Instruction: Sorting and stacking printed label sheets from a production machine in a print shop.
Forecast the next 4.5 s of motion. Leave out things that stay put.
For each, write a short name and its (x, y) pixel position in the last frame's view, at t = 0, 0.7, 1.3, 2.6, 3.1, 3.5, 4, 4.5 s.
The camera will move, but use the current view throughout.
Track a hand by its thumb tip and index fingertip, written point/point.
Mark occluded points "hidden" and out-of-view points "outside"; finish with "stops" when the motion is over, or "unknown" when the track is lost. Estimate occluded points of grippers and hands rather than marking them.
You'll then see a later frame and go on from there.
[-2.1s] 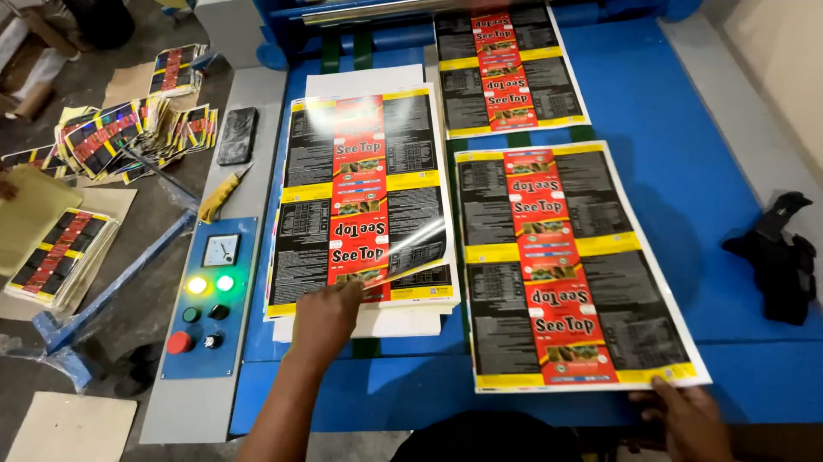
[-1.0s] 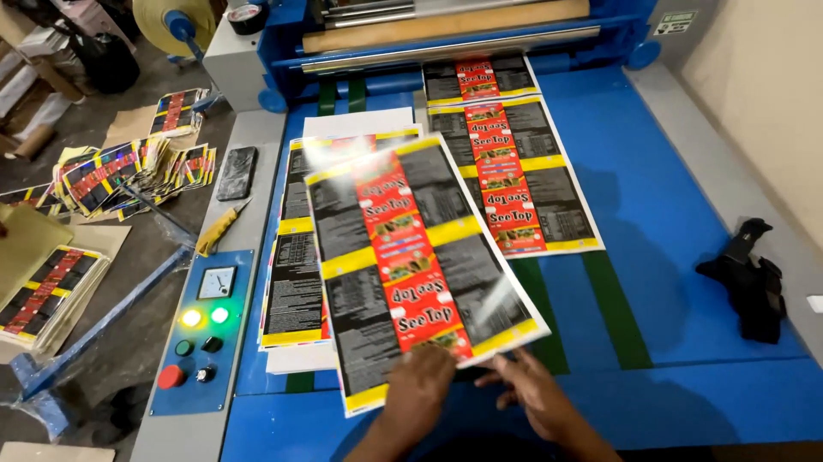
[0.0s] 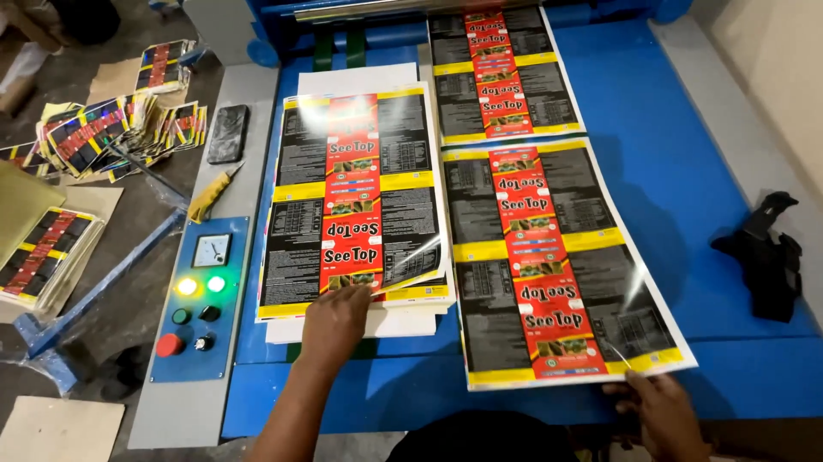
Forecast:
red and black SeeTop label sheet: (540, 249) (484, 29) (484, 29) (484, 29) (484, 29) (484, 29) (484, 29) hidden
red and black SeeTop label sheet: (354, 190) (364, 203) (481, 232) (526, 196) (505, 136) stops
red and black SeeTop label sheet: hidden (271, 256) (271, 256) (351, 190) (392, 215) (469, 233) (552, 258) (539, 233)
red and black SeeTop label sheet: hidden hidden hidden hidden (286, 213) (286, 213) (286, 213) (356, 196)
left hand: (365, 297)/(365, 292) (395, 313)/(396, 294) (400, 304)/(393, 279) (354, 304)/(355, 298) (437, 337)/(439, 324) (410, 315)/(407, 302) (363, 306)/(355, 284) (361, 316)/(357, 304)
right hand: (632, 374)/(623, 370) (566, 325)/(557, 311) (596, 343)/(593, 335) (607, 288)/(601, 283) (512, 336)/(503, 314) (595, 343)/(585, 333) (665, 388)/(659, 370) (628, 349)/(622, 343)

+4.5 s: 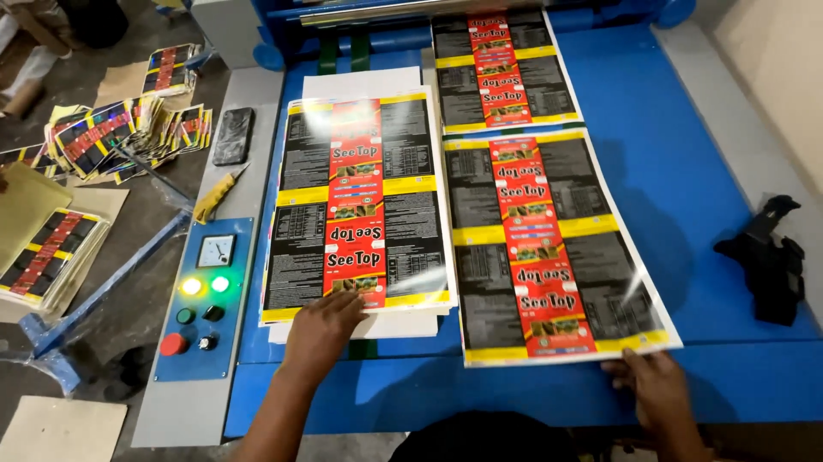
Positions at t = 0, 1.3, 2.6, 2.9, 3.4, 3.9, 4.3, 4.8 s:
red and black SeeTop label sheet: (539, 235) (485, 37) (485, 37) (485, 37) (485, 37) hidden hidden hidden
red and black SeeTop label sheet: (356, 193) (512, 234) (494, 77) stops
red and black SeeTop label sheet: hidden (354, 190) (349, 188) (402, 217) (506, 227) (562, 261) (537, 232) (503, 22)
red and black SeeTop label sheet: hidden hidden (408, 277) (408, 277) (408, 277) (354, 188) stops
left hand: (362, 315)/(358, 303) (387, 322)/(372, 282) (340, 294)/(339, 281) (454, 342)/(457, 323) (405, 310)/(388, 274) (355, 291)/(356, 288) (363, 309)/(362, 301) (339, 294)/(340, 280)
right hand: (628, 352)/(623, 346) (609, 361)/(602, 355) (604, 322)/(601, 309) (523, 334)/(512, 319) (621, 340)/(611, 323) (671, 384)/(669, 375) (630, 348)/(624, 350) (606, 315)/(602, 302)

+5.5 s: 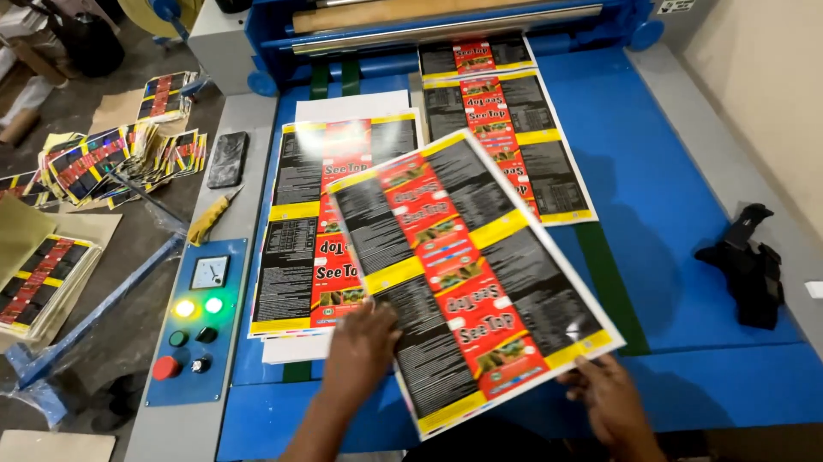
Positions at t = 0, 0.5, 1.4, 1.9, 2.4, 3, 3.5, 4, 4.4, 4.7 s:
red and black SeeTop label sheet: (451, 262) (550, 277) (470, 63) (470, 63) (470, 63) (470, 63) (470, 63) (470, 63) (470, 63) hidden
red and black SeeTop label sheet: (315, 213) (346, 210) (347, 214) (365, 220) (498, 251) (533, 270) (514, 206) (471, 105) stops
red and black SeeTop label sheet: hidden hidden hidden (455, 322) (364, 225) (342, 224) (339, 225) (412, 241) (504, 240) (548, 262)
red and black SeeTop label sheet: hidden hidden hidden hidden (411, 311) (411, 311) (411, 311) (411, 311) (411, 311) (348, 211)
left hand: (401, 340)/(393, 314) (347, 314)/(349, 302) (352, 317)/(347, 317) (394, 334)/(398, 319) (416, 348)/(393, 312) (343, 330)/(347, 316) (343, 333)/(347, 312) (464, 363)/(468, 337) (389, 334)/(361, 293) (359, 323)/(361, 304)
right hand: (582, 364)/(577, 355) (671, 409)/(665, 393) (598, 337)/(596, 322) (503, 355)/(496, 325) (607, 370)/(602, 363) (638, 387)/(632, 384) (603, 296)/(596, 293) (523, 335)/(513, 330) (617, 355)/(611, 347) (661, 388)/(657, 367)

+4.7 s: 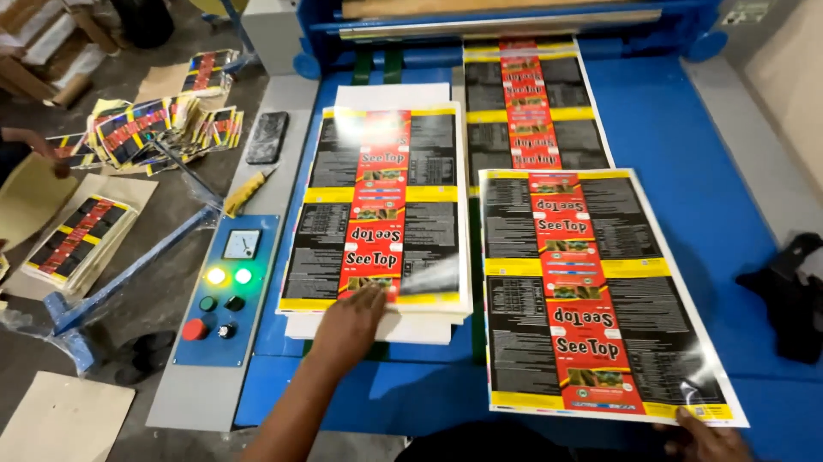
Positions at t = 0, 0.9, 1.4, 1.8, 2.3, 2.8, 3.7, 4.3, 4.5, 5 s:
red and black SeeTop label sheet: (576, 271) (550, 218) (543, 97) (543, 97) (543, 97) (543, 97) (543, 97) hidden hidden hidden
red and black SeeTop label sheet: (378, 198) (378, 206) (426, 240) (513, 250) (574, 285) (554, 241) (554, 88) stops
red and black SeeTop label sheet: hidden (425, 302) (425, 302) (425, 302) (375, 201) (377, 206) (452, 242) (590, 301) (587, 312) (548, 237)
red and black SeeTop label sheet: hidden hidden hidden hidden hidden hidden (330, 206) (385, 201) (382, 204) (374, 205)
left hand: (379, 310)/(382, 292) (354, 308)/(359, 302) (473, 370)/(473, 359) (406, 330)/(395, 292) (366, 303)/(367, 297) (379, 323)/(375, 312) (478, 375)/(476, 346) (381, 303)/(383, 296) (378, 296)/(377, 295) (367, 307)/(369, 296)
right hand: (681, 413)/(678, 392) (639, 337)/(634, 326) (518, 354)/(510, 344) (622, 379)/(617, 372) (681, 430)/(674, 419) (638, 354)/(632, 347) (549, 353)/(542, 347) (717, 458)/(713, 446) outside/(702, 451) (629, 340)/(622, 334)

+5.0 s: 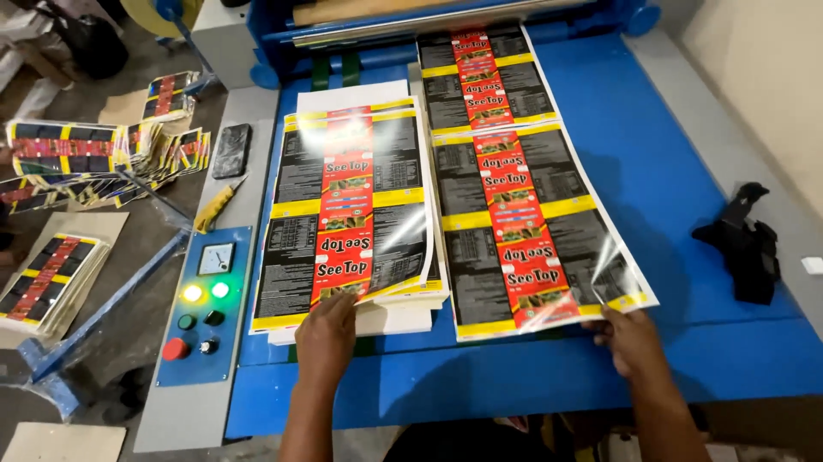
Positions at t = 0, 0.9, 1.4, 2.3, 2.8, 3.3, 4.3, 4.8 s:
red and black SeeTop label sheet: (518, 218) (484, 51) (484, 51) (484, 51) (484, 51) (484, 51) hidden hidden
red and black SeeTop label sheet: (346, 205) (468, 231) (542, 259) (517, 204) (481, 40) stops
red and black SeeTop label sheet: hidden (345, 192) (345, 192) (350, 198) (410, 215) (490, 232) (530, 220) (492, 51)
red and black SeeTop label sheet: hidden hidden hidden (409, 284) (409, 284) (409, 284) (354, 197) (371, 197)
left hand: (352, 306)/(352, 294) (425, 321)/(423, 301) (372, 302)/(369, 281) (345, 303)/(347, 297) (448, 334)/(450, 316) (394, 323)/(372, 280) (374, 310)/(371, 294) (406, 314)/(409, 298)
right hand: (606, 308)/(600, 303) (561, 332)/(557, 331) (644, 380)/(641, 369) (600, 288)/(593, 285) (506, 337)/(496, 317) (593, 351)/(587, 344) (614, 326)/(609, 321) (556, 327)/(551, 309)

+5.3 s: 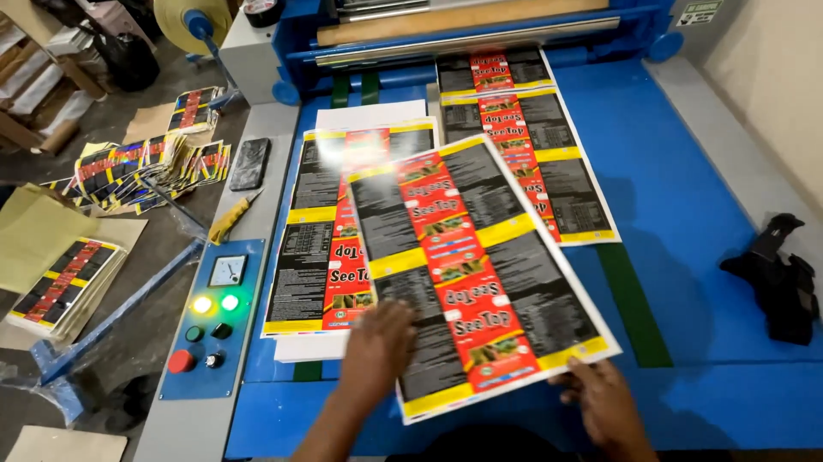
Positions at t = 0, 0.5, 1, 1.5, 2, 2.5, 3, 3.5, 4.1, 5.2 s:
red and black SeeTop label sheet: (458, 252) (552, 275) (548, 265) (491, 93) (491, 93) (491, 93) (491, 93) (491, 93) (491, 93) hidden
red and black SeeTop label sheet: (324, 218) (361, 212) (365, 217) (359, 211) (439, 253) (550, 271) (554, 284) (531, 226) (515, 178) (515, 178)
red and black SeeTop label sheet: hidden hidden hidden (341, 217) (341, 217) (341, 217) (372, 216) (373, 216) (429, 252) (551, 280)
red and black SeeTop label sheet: hidden hidden hidden hidden hidden hidden hidden (423, 308) (423, 308) (366, 224)
left hand: (414, 337)/(412, 315) (361, 321)/(365, 305) (381, 337)/(372, 325) (350, 312)/(351, 297) (480, 390)/(473, 355) (378, 333)/(374, 311) (374, 342)/(370, 331) (352, 322)/(360, 309) (506, 391)/(495, 354) (377, 338)/(375, 333)
right hand: (574, 362)/(567, 356) (674, 414)/(668, 399) (656, 400)/(650, 388) (621, 358)/(618, 341) (535, 364)/(527, 361) (668, 403)/(668, 384) (666, 421)/(661, 409) (621, 335)/(613, 329) (561, 349)/(556, 341) (673, 413)/(668, 397)

